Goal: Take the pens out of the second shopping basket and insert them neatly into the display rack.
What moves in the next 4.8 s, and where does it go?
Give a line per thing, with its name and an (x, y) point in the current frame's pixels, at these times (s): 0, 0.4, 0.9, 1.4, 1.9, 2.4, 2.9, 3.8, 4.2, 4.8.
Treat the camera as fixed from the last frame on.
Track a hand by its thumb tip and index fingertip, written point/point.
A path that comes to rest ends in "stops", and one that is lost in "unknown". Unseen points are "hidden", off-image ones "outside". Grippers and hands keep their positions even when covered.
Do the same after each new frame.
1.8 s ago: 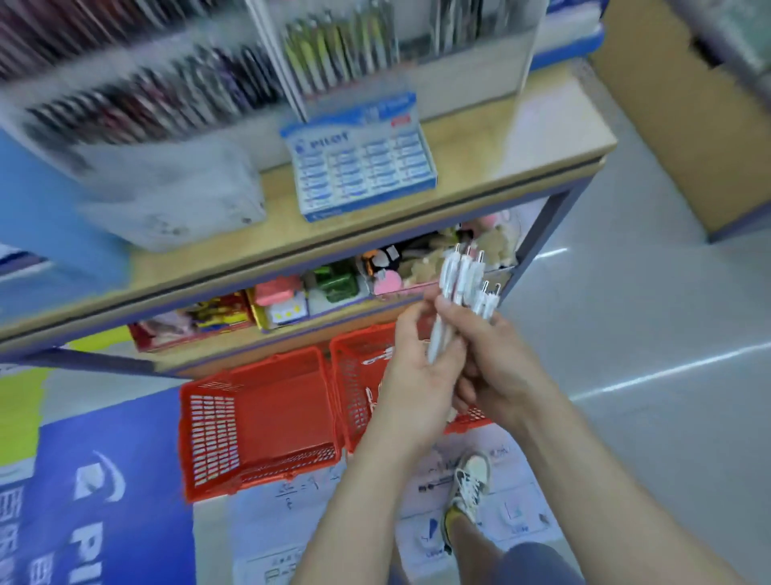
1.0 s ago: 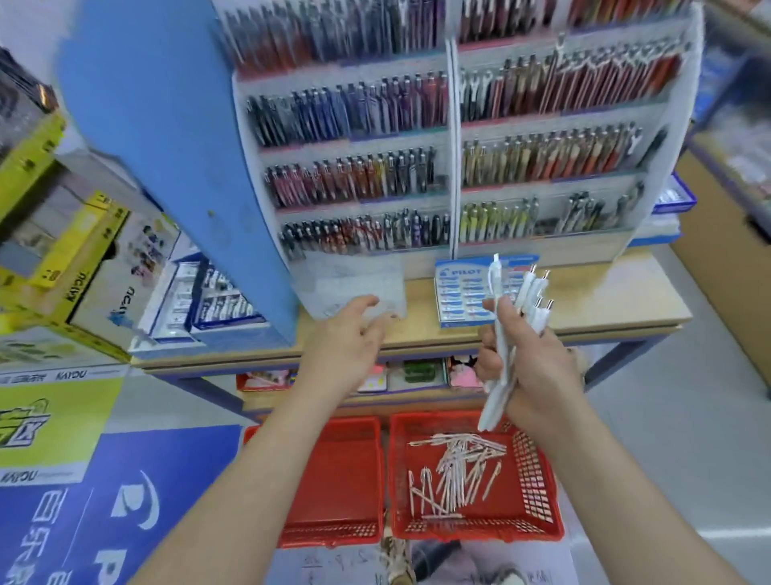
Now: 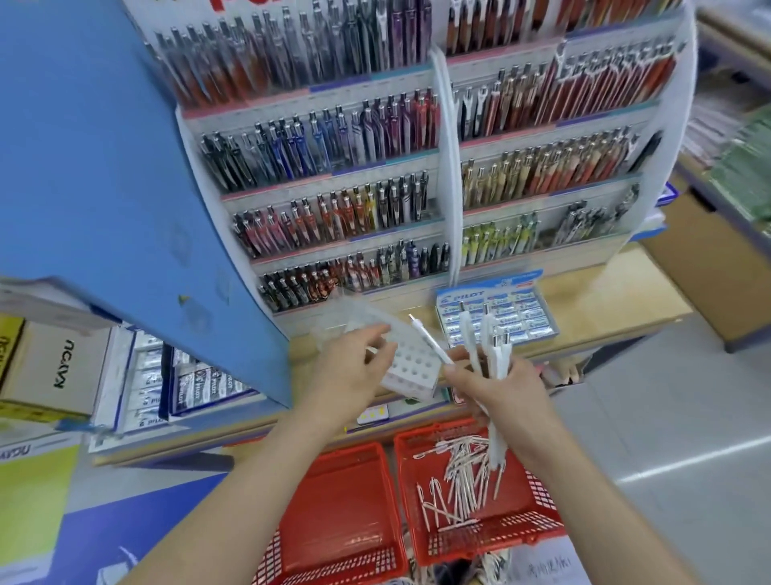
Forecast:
clear plastic pen holder: (392, 353) (391, 348) (384, 349) (389, 351) (389, 351) (389, 351) (384, 349) (388, 353) (389, 352) (405, 363)
bunch of white pens: (495, 374) (496, 354) (454, 345) (458, 342) (476, 355) (463, 353) (460, 343) (462, 338) (469, 340) (482, 383)
white pen: (434, 343) (381, 311) (346, 310) (347, 319) hidden hidden hidden hidden hidden hidden
white pen: hidden hidden hidden hidden (450, 335) (394, 313) (339, 314) (340, 322) (341, 320) hidden
left hand: (391, 341)/(391, 323) (346, 281)/(348, 280) (349, 283)/(339, 282) (349, 290)/(334, 290) (360, 287)/(356, 292) (373, 297)/(380, 288) (328, 292)/(329, 289) (340, 311)/(338, 308) (342, 319)/(336, 310) (407, 314)/(407, 309)
right hand: (445, 369)/(447, 364) (457, 338)/(464, 358) (427, 359)/(440, 365) (440, 363)/(450, 370) (442, 338)/(429, 336) (423, 337)/(410, 351) (432, 351)/(456, 360) (445, 357)/(451, 357) (443, 344)/(448, 349) (437, 348)/(426, 368)

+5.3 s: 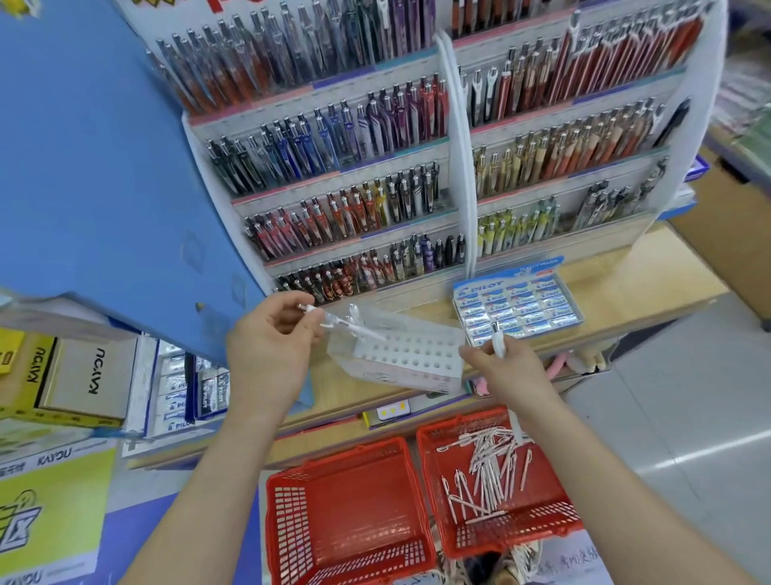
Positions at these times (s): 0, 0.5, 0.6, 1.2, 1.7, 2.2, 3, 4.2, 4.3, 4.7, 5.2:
clear plastic pen holder: (400, 351) (406, 355) (405, 353) (407, 354) (411, 352) (412, 376) (400, 354) (408, 350) (408, 348) (408, 366) (402, 350)
bunch of white pens: (499, 346) (474, 360) (473, 360) (476, 359) (485, 346) (464, 389) (479, 355) (473, 358) (479, 351) hidden hidden
white pen: (345, 324) (346, 346) (346, 343) (352, 343) (357, 328) hidden hidden hidden hidden hidden hidden
white pen: hidden hidden hidden hidden hidden (451, 390) (338, 339) (355, 331) (355, 328) hidden hidden
white pen: hidden hidden hidden hidden hidden hidden hidden hidden hidden (448, 378) (365, 308)
left hand: (318, 308)/(318, 299) (340, 330)/(340, 330) (341, 327)/(342, 325) (347, 324)/(348, 322) (364, 325)/(353, 322) (432, 326)/(436, 336) (331, 322)/(332, 323) (344, 334)/(344, 339) (351, 334)/(342, 341) (423, 331)/(424, 317) (330, 285)/(332, 280)
right hand: (462, 345)/(484, 362) (457, 379)/(470, 386) (458, 379)/(471, 387) (461, 370)/(472, 383) (472, 356)/(477, 365) (426, 361)/(422, 373) (454, 369)/(475, 377) (448, 364)/(467, 369) (452, 361)/(471, 366) (425, 368)/(408, 365) (463, 326)/(460, 329)

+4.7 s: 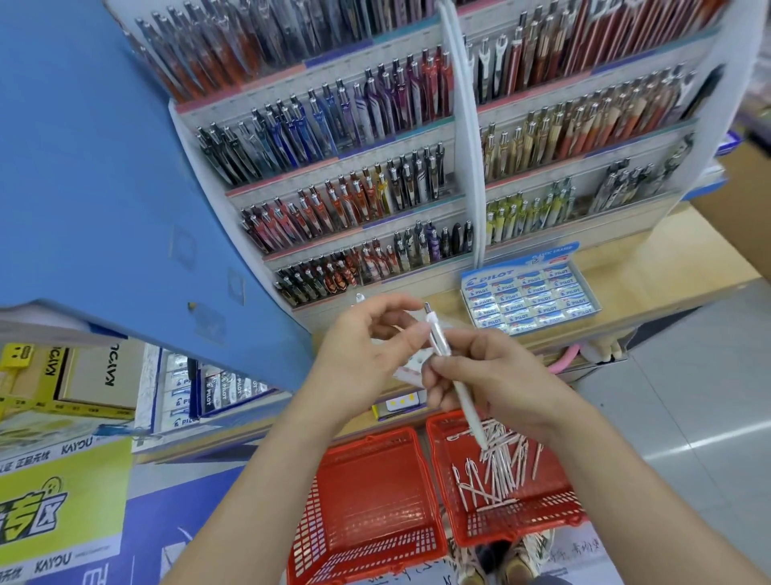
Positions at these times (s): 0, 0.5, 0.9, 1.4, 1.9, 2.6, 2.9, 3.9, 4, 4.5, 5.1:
clear plastic pen holder: (412, 364) (406, 346) (409, 347) (411, 345) (411, 341) (392, 333) stops
white pen: (454, 376) (365, 303) (370, 311) (369, 312) (362, 300) hidden hidden hidden hidden hidden hidden
bunch of white pens: hidden hidden hidden hidden hidden hidden hidden (530, 468) (530, 462) (529, 461) (602, 451)
left hand: (427, 327)/(428, 313) (328, 280)/(330, 275) (359, 292)/(361, 292) (373, 296)/(366, 290) (370, 290)/(362, 285) (475, 466)/(480, 471) (491, 485)/(495, 482) (487, 452)/(478, 454) (491, 452)/(481, 451) (492, 461)/(485, 465) (573, 464)/(581, 475)
right hand: (430, 366)/(412, 363) (470, 320)/(467, 323) (458, 351)/(473, 337) (460, 345)/(467, 340) (461, 333)/(468, 331) (593, 468)/(588, 467) (569, 478)/(567, 473) (524, 459)/(528, 471) (526, 455)/(525, 466) (519, 458)/(515, 459) (588, 432)/(575, 440)

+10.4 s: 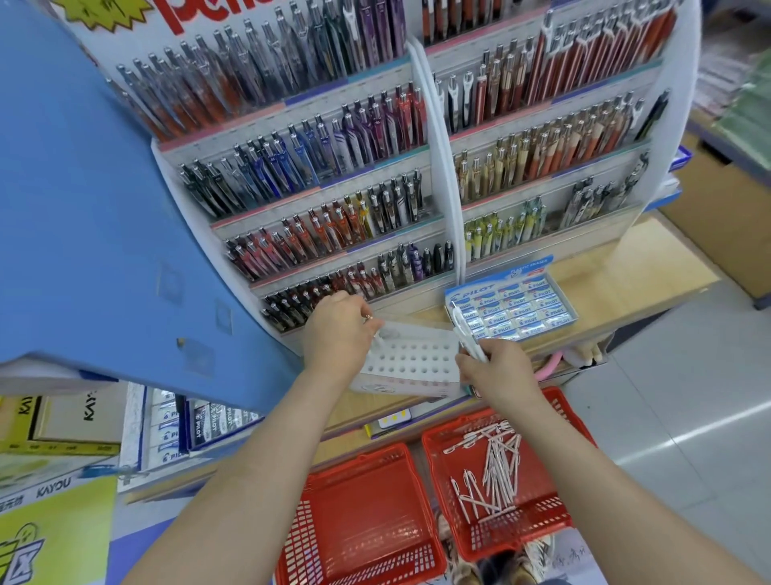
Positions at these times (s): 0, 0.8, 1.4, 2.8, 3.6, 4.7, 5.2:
bunch of white pens: (467, 337) (449, 325) hidden hidden hidden hidden hidden
white pen: hidden (418, 334) (364, 332) hidden hidden hidden hidden
white pen: hidden hidden (470, 348) (421, 337) (374, 325) (383, 326) hidden
left hand: (382, 313)/(370, 313) (390, 308)/(386, 301) (359, 319)/(360, 323) (396, 315)/(395, 311) (372, 308)/(372, 311) (373, 313)/(380, 323) (478, 457)/(491, 455)
right hand: (463, 357)/(472, 378) (445, 346)/(427, 366) (466, 346)/(451, 338) (443, 343)/(427, 361) (453, 360)/(456, 357) (485, 355)/(475, 353) (602, 468)/(591, 462)

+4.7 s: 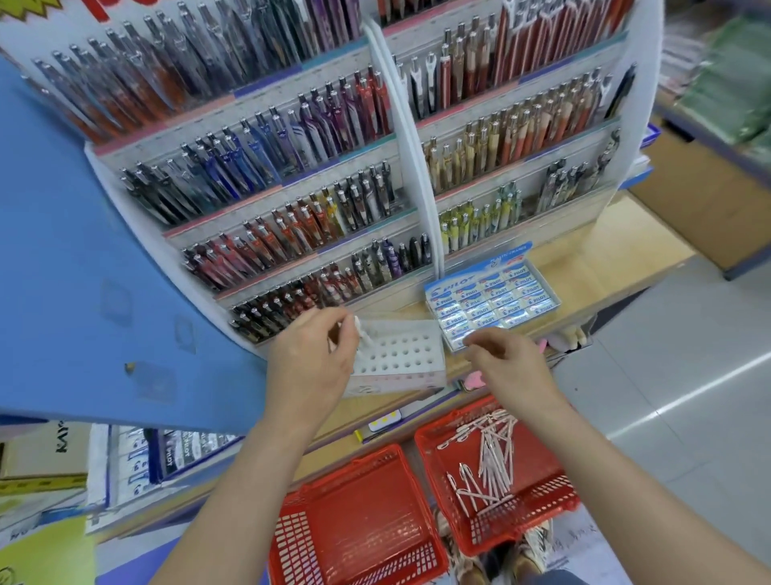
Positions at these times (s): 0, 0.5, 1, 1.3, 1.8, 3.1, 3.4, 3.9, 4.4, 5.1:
bunch of white pens: hidden (497, 460) (497, 460) (497, 460) (496, 460) (645, 449) (657, 444) (559, 412) (491, 347) (472, 360)
white pen: hidden hidden hidden hidden hidden (610, 463) (615, 469) (529, 459) (345, 349) (353, 346)
left hand: (349, 317)/(358, 327) (472, 455)/(485, 452) (489, 479)/(487, 475) (494, 467)/(484, 455) (486, 458)/(480, 462) (622, 467)/(636, 486) (646, 461)/(651, 488) (503, 370)/(492, 383) (317, 330)/(326, 326) (343, 340)/(349, 332)
right hand: (471, 351)/(460, 349) (596, 453)/(584, 448) (532, 463)/(533, 455) (512, 468)/(519, 461) (501, 464)/(508, 466) (614, 439)/(609, 447) (613, 439)/(609, 442) (495, 407)/(508, 429) (449, 346)/(472, 367) (444, 375)/(454, 385)

